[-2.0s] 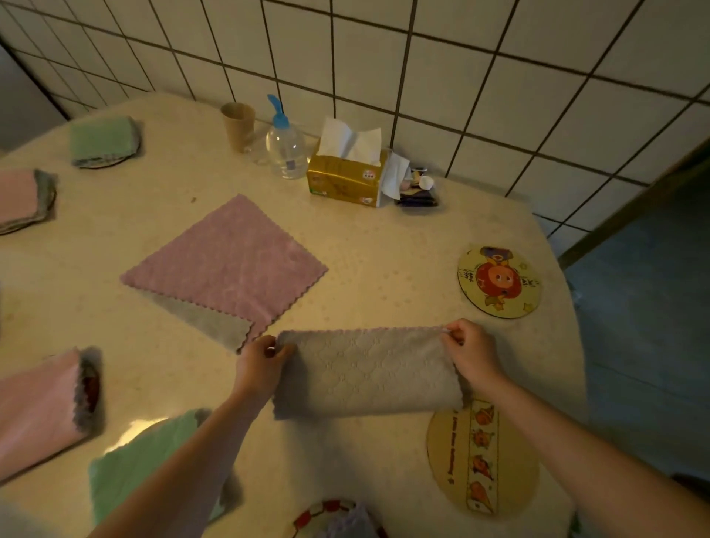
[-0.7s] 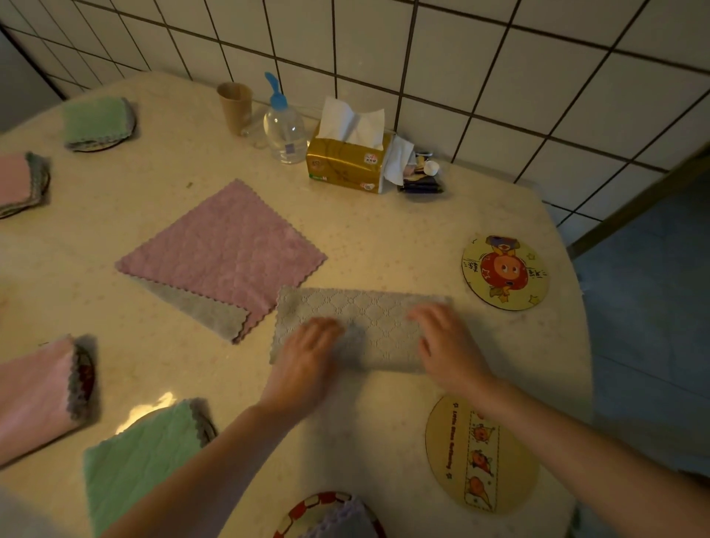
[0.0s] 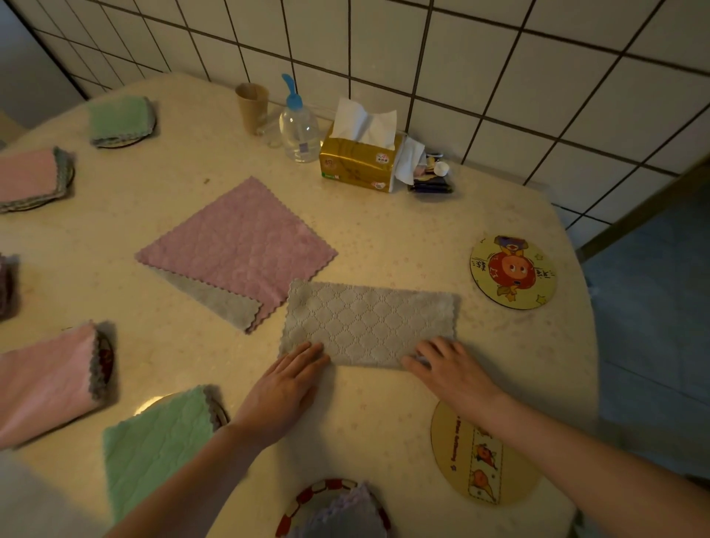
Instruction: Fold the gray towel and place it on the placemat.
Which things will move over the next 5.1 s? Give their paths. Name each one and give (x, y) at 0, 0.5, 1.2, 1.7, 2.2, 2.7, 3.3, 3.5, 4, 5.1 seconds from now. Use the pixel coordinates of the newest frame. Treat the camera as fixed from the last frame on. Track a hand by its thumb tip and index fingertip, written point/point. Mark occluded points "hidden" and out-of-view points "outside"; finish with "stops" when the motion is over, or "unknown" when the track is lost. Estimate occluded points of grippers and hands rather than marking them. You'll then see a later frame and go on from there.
gray towel: (369, 325) (383, 351) (375, 399) (355, 362) (357, 360) (357, 362) (356, 362) (355, 349) (485, 423) (495, 436)
left hand: (318, 379)/(325, 354) (361, 411)/(371, 362) (374, 464)/(384, 423) (317, 352)/(329, 371) (312, 343)/(307, 353) (305, 335)/(301, 331) (320, 346)/(315, 346) (325, 346)/(317, 347) (449, 393)/(436, 384) (366, 385)/(374, 367)
right hand: (457, 402)/(417, 364) (434, 434)/(409, 416) (454, 417)/(394, 398) (384, 346)/(399, 360) (372, 314)/(381, 326) (381, 326)/(395, 321) (385, 362)/(393, 357) (395, 354)/(395, 356) (540, 443)/(546, 419) (500, 390)/(492, 370)

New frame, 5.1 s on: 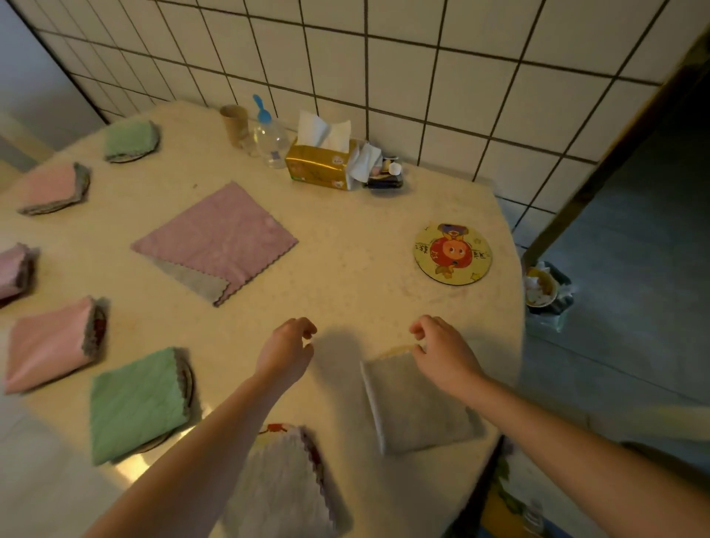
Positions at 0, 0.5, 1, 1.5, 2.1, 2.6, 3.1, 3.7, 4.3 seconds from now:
gray towel with purple reverse side: (219, 241) (219, 241) (215, 235) (219, 231) (258, 276) (264, 317) (284, 312) (288, 310) (275, 299)
left hand: (305, 342)/(315, 329) (176, 302)/(194, 285) (159, 272)/(182, 253) (151, 262)/(160, 256) (171, 297)/(189, 291) (188, 330)/(187, 327) (226, 273)/(226, 281) (235, 265)/(234, 272) (228, 310)/(242, 299)
right hand: (415, 343)/(411, 327) (265, 308)/(262, 302) (206, 285)/(216, 273) (206, 257)/(209, 258) (279, 323)/(280, 324) (305, 373)/(304, 372) (342, 296)/(342, 295) (344, 292)/(350, 299) (303, 323)/(300, 303)

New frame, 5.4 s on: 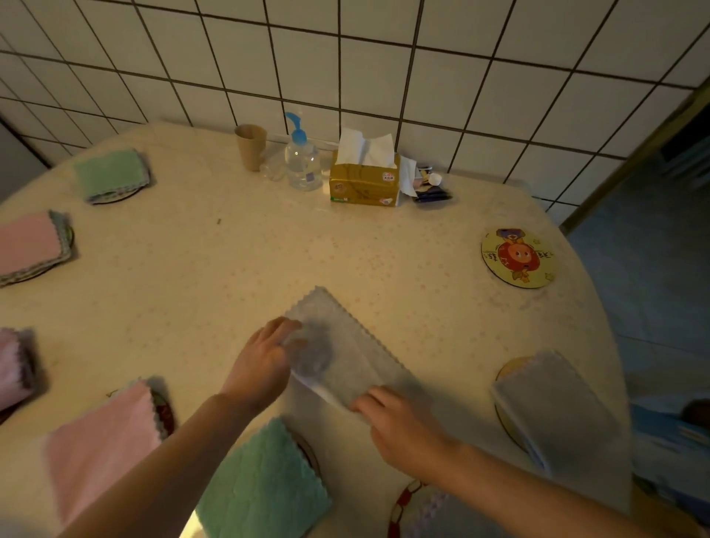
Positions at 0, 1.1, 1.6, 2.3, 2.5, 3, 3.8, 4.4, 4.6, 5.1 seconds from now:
gray towel with purple reverse side: (346, 357) (324, 345) (314, 337) (317, 340) (321, 340) (430, 316) (541, 256) (517, 263) (526, 260) (528, 259)
left hand: (286, 358)/(304, 346) (309, 387)/(313, 407) (286, 355)/(286, 367) (273, 336)/(268, 328) (277, 338)/(278, 335) (390, 327)/(392, 312) (511, 242)/(507, 239) (484, 271)/(473, 260) (510, 319)/(508, 314) (534, 383)/(519, 367)
right hand: (378, 417)/(352, 406) (384, 373)/(363, 360) (338, 316)/(349, 325) (328, 347)/(366, 328) (337, 344)/(364, 335) (456, 314)/(464, 305) (582, 254)/(577, 253) (560, 259)/(563, 267) (567, 270)/(564, 278) (549, 268)/(549, 273)

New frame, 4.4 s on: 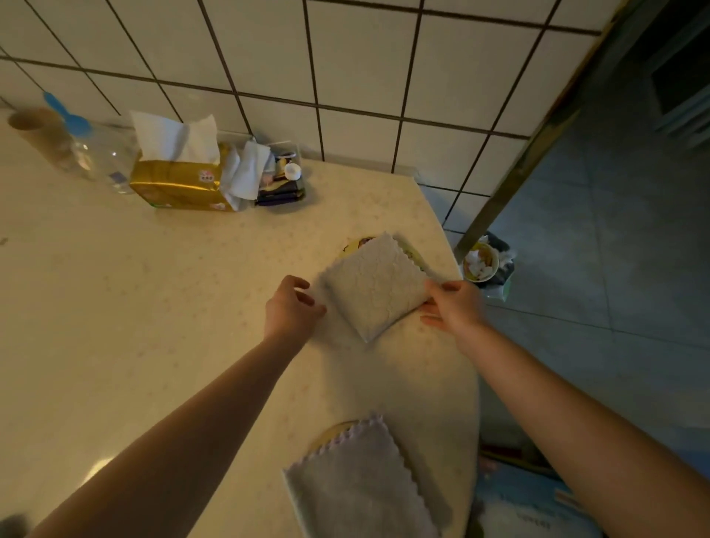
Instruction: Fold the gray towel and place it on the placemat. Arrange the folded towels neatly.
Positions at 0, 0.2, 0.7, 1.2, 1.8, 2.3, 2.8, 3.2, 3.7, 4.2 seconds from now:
gray towel: (361, 488) (361, 488) (366, 505) (373, 470) (360, 485) (368, 463) stops
gray towel with purple reverse side: (374, 286) (378, 286) (377, 284) (363, 268) (377, 275) stops
left hand: (321, 302)/(309, 287) (334, 372)/(332, 366) (343, 465)/(334, 439) (352, 459)/(350, 443) (336, 478)/(337, 457) (296, 465)/(287, 465) outside outside outside outside
right hand: (423, 282)/(433, 290) (425, 300)/(425, 308) (395, 301)/(401, 304) (380, 276)/(386, 259) (400, 273)/(403, 255) (424, 286)/(435, 262) outside/(284, 532) outside outside outside

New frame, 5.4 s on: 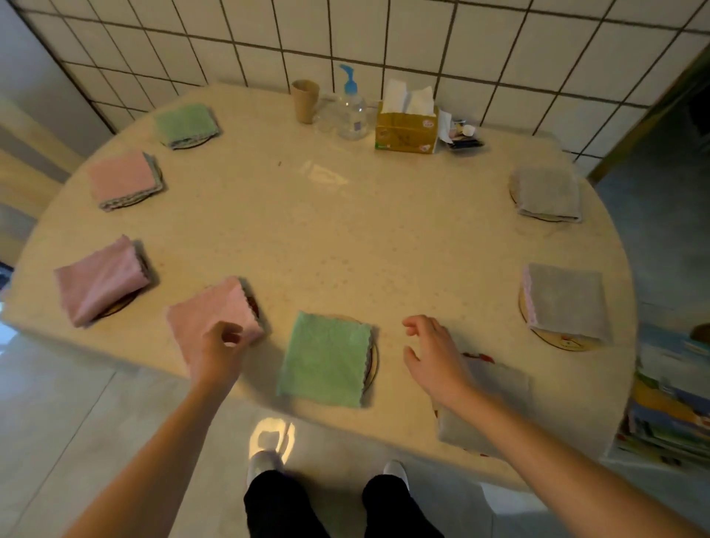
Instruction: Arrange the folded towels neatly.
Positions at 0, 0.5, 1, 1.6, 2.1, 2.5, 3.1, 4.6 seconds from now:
pink towel: (211, 318) (214, 325) (226, 329) (204, 308) (231, 327) (234, 331) (243, 344) (243, 344)
purple towel: (102, 280) (100, 276) (118, 284) (118, 278) (127, 289) (126, 291) (149, 304) (149, 304)
pink towel with gray edges: (124, 179) (124, 179) (124, 179) (124, 179) (124, 179) (124, 179) (129, 186) (143, 194)
left hand: (251, 332)/(241, 332) (84, 315)/(83, 313) (80, 287)/(72, 305) (64, 267)/(85, 261) (73, 271)/(79, 269) (70, 273)/(74, 263) (76, 187)/(76, 183) (164, 122)/(174, 121)
right hand: (407, 345)/(404, 321) (231, 313)/(246, 302) (212, 306)/(242, 305) (191, 287)/(211, 288) (219, 328)/(242, 314) (233, 318)/(256, 289) (153, 197)/(165, 190) (134, 173)/(151, 175)

